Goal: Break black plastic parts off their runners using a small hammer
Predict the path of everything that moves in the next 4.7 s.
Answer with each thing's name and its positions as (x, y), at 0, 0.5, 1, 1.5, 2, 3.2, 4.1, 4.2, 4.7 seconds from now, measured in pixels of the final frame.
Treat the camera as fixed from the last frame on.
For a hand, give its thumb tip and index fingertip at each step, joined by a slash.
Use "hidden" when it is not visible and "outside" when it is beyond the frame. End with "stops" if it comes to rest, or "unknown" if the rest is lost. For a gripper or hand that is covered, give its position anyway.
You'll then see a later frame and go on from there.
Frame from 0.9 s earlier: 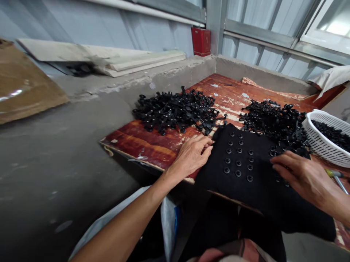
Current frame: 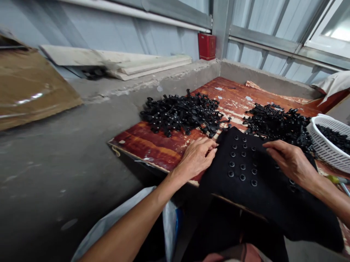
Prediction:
right hand: (269, 151)/(262, 149) (278, 161)/(269, 156) (262, 144)/(253, 143) (282, 172)/(273, 173) (250, 142)/(250, 138) (270, 145)/(265, 144) (258, 145)/(259, 140) (260, 144)/(259, 138) (278, 160)/(270, 159)

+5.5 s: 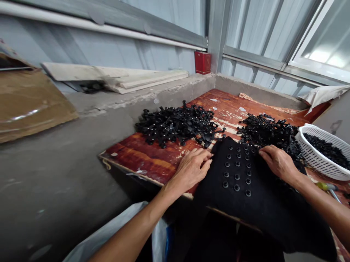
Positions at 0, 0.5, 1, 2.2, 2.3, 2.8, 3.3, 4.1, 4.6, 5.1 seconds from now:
round black plastic part: hidden hidden hidden hidden (259, 162) (257, 164) (257, 164) (257, 164) (258, 170) (258, 170)
right hand: (258, 156)/(259, 154) (260, 167)/(259, 167) (259, 159)/(257, 157) (268, 164)/(260, 161) (268, 166)/(259, 163) (271, 170)/(263, 165) (269, 164)/(262, 163) (258, 163)/(256, 161) (260, 177)/(259, 174) (272, 174)/(267, 169)

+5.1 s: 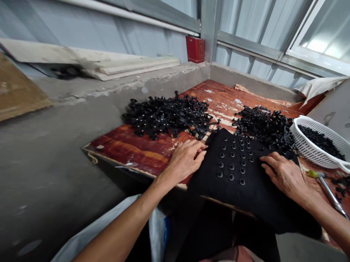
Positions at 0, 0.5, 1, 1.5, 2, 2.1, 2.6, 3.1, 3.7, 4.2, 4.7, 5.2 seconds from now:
round black plastic part: hidden (259, 170) (256, 179) stops
right hand: (267, 164)/(262, 160) (261, 168)/(258, 163) (264, 155)/(261, 154) (262, 181)/(258, 174) (264, 193)/(259, 191) (260, 192)/(256, 194) (261, 191)/(254, 189) (272, 172)/(263, 168) (253, 146)/(255, 142) (273, 162)/(268, 157) (261, 155)/(261, 151) (259, 151)/(259, 148)

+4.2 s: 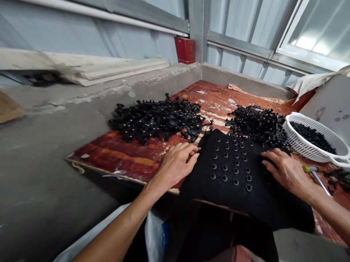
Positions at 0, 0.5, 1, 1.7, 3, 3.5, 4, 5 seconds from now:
right hand: (265, 159)/(261, 154) (255, 153)/(255, 150) (252, 149)/(252, 147) (255, 161)/(252, 161) (255, 161)/(253, 161) (264, 159)/(259, 156) (262, 168)/(257, 170) (266, 159)/(263, 156)

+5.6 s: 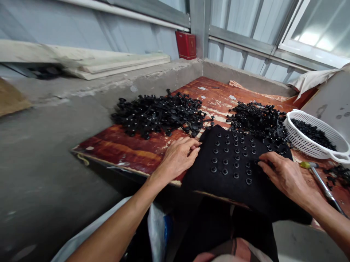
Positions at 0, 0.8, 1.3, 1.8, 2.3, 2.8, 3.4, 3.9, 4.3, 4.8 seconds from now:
round black plastic part: hidden hidden (266, 174) (258, 176) stops
right hand: (261, 164)/(259, 163) (258, 167)/(257, 169) (271, 176)/(268, 175) (274, 172)/(269, 167) (270, 188)/(262, 187) (277, 188)/(272, 179) (276, 186)/(271, 179) (278, 187)/(273, 183) (274, 187)/(269, 182) (272, 172)/(267, 170)

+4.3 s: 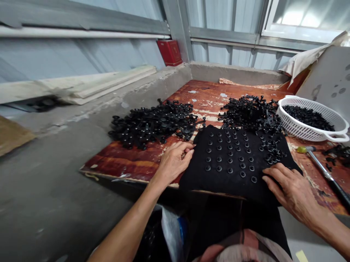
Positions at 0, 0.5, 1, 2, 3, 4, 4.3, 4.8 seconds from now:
right hand: (269, 176)/(264, 172) (266, 162)/(263, 161) (269, 164)/(265, 160) (269, 161)/(266, 158) (266, 152)/(263, 155) (264, 142)/(259, 139) (266, 142)/(267, 145) (258, 136)/(258, 130)

